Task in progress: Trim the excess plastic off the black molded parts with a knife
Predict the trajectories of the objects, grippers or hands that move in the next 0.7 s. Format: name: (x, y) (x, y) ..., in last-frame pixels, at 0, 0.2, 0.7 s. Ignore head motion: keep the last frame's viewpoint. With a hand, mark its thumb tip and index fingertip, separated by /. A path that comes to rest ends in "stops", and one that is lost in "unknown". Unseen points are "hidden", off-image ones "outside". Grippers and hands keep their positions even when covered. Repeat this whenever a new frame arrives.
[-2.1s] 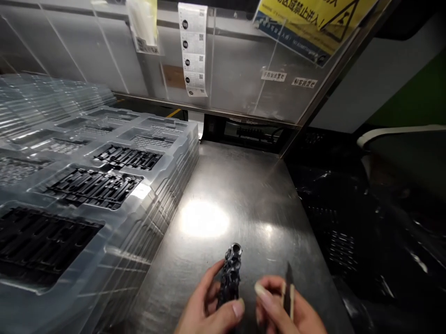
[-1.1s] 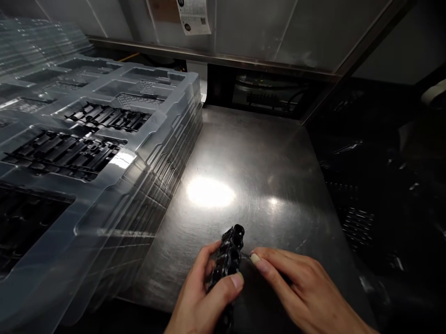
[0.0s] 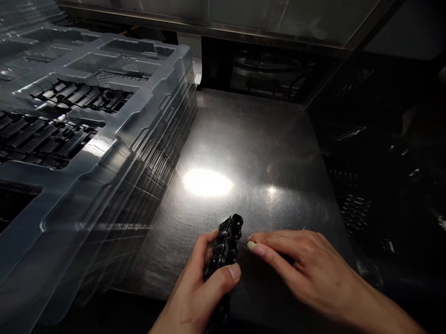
right hand: (255, 245)/(253, 263) (260, 246)/(252, 256) (264, 249)/(251, 248)

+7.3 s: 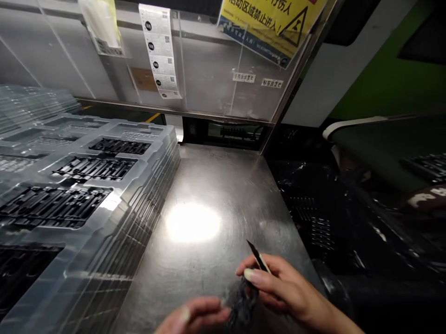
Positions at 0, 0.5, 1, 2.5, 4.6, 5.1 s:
black molded plastic part: (242, 306) (224, 305) (211, 304) (207, 310) (226, 325) (215, 284)
small trimming knife: (261, 263) (234, 292) (233, 288) (230, 288) (254, 271) hidden
right hand: (247, 270)/(238, 277) (235, 289)/(244, 316) (232, 287)/(238, 311) (226, 287)/(234, 309) (232, 262)/(236, 295) unknown

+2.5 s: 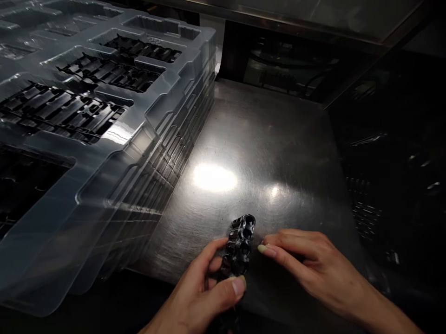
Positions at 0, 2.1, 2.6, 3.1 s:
black molded plastic part: (236, 262) (270, 294) (274, 257) (252, 291)
small trimming knife: (265, 249) (319, 249) hidden hidden
right hand: (262, 248)/(265, 268) (287, 230)/(282, 265) unknown

